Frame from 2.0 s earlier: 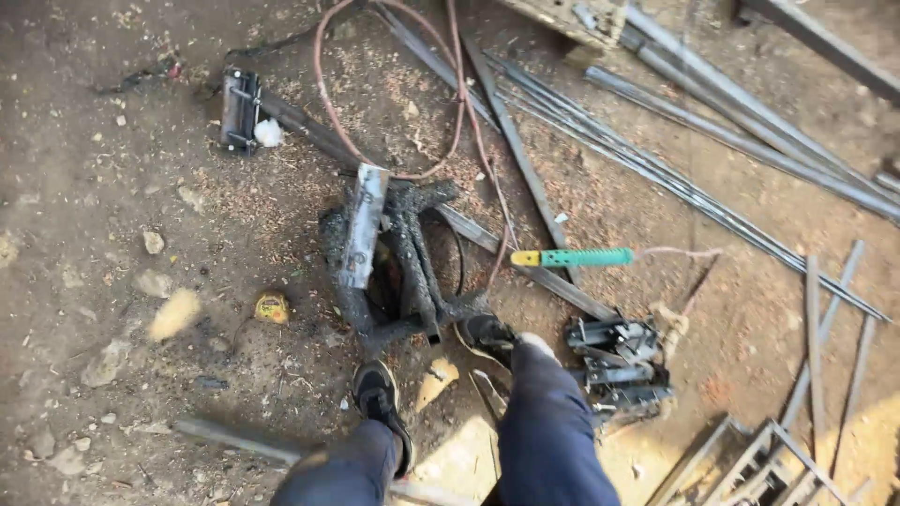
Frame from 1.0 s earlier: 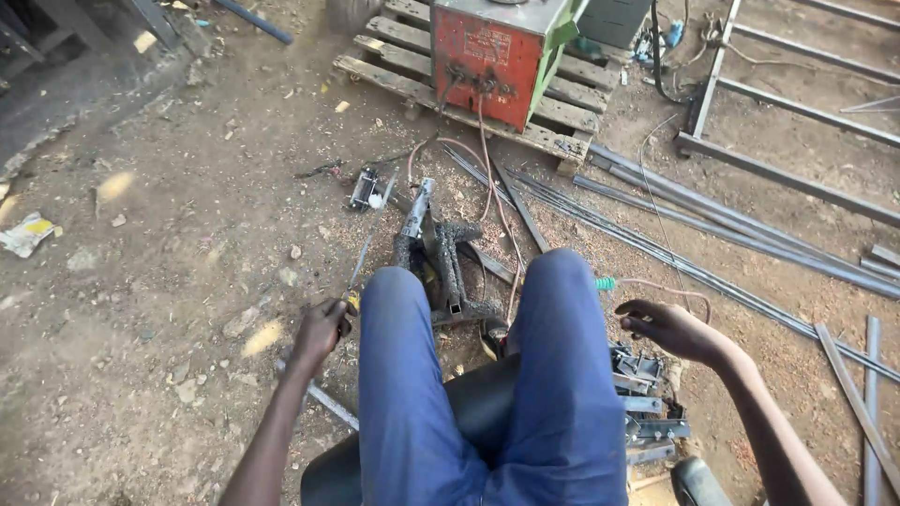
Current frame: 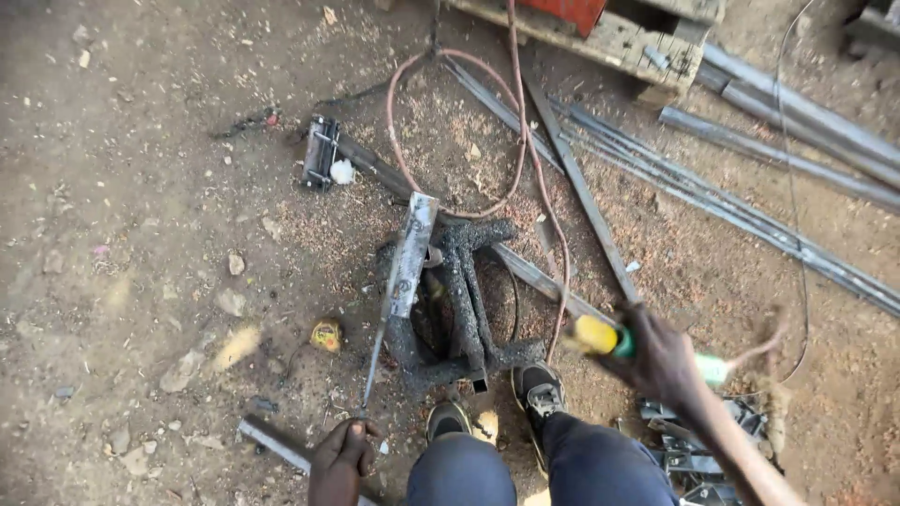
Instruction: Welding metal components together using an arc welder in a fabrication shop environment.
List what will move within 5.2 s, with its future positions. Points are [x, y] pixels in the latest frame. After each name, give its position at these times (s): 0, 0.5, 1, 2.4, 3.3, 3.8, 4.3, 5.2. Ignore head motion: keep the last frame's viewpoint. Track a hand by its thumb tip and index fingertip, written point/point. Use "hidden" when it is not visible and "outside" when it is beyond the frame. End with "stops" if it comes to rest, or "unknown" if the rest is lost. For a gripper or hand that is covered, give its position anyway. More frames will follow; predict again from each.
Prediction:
yellow and green electrode holder: [626, 344] [538, 336] [543, 348] [583, 361] [576, 362] hidden hidden [592, 361]
long thin metal rod: [371, 372] [372, 369] [379, 369] [381, 362] [382, 360] hidden hidden [380, 353]
right hand: [593, 352]/[611, 307] [516, 357]/[536, 325] [528, 369]/[548, 333] [569, 388]/[576, 336] [561, 389]/[571, 335] unknown

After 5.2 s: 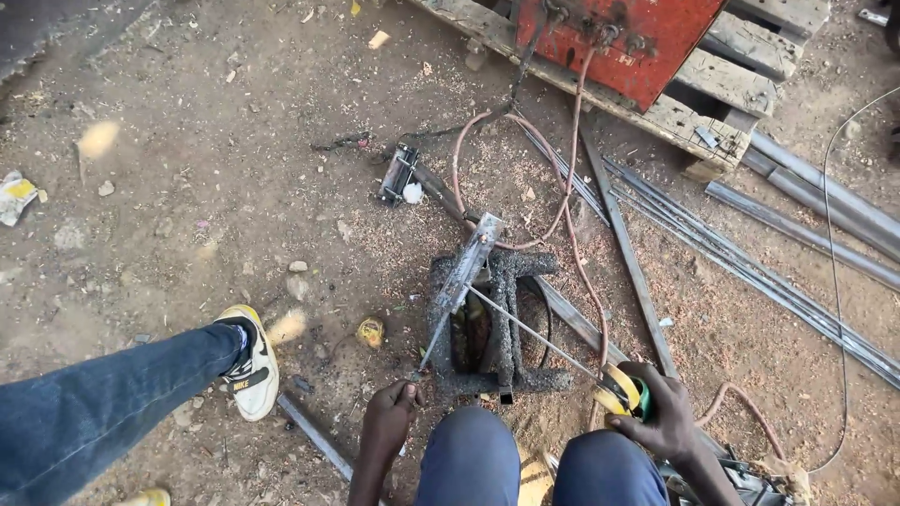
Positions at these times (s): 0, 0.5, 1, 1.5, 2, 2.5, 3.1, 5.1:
long thin metal rod: [432, 347] [428, 346] [428, 350] [429, 350] [429, 353] [428, 351] [427, 355] [369, 474]
right hand: [613, 422]/[616, 370] [609, 418]/[613, 369] [609, 409]/[614, 357] [587, 406]/[606, 359] [593, 409]/[610, 361] [614, 418]/[620, 361] [607, 415]/[614, 365] unknown

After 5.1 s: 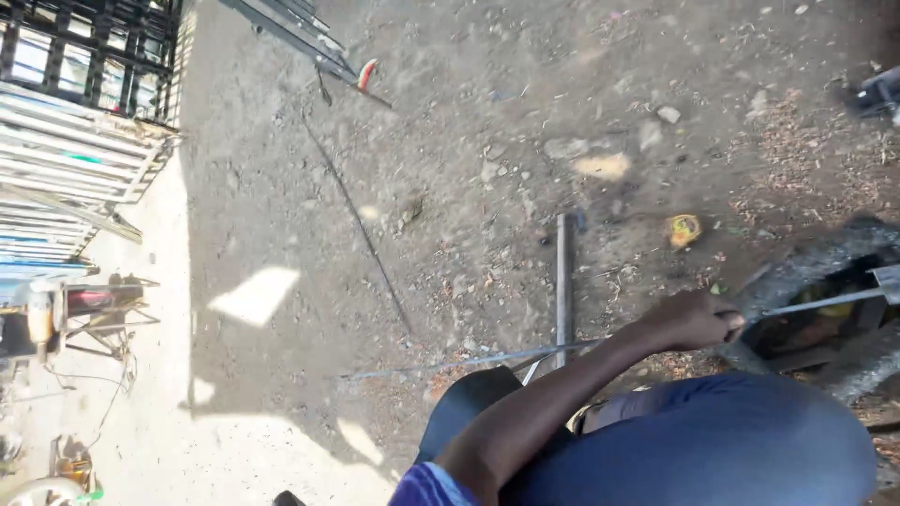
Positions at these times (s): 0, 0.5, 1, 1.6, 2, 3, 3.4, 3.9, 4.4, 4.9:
long thin metal rod: [619, 337] [613, 343] [602, 341] [785, 311] [785, 311] [788, 308] [788, 308] [787, 309] stops
left hand: [739, 321]/[727, 346] [748, 325]/[738, 351] [726, 333]/[733, 328] [730, 321]/[726, 347] [726, 323]/[728, 338] [729, 321]/[723, 345] stops

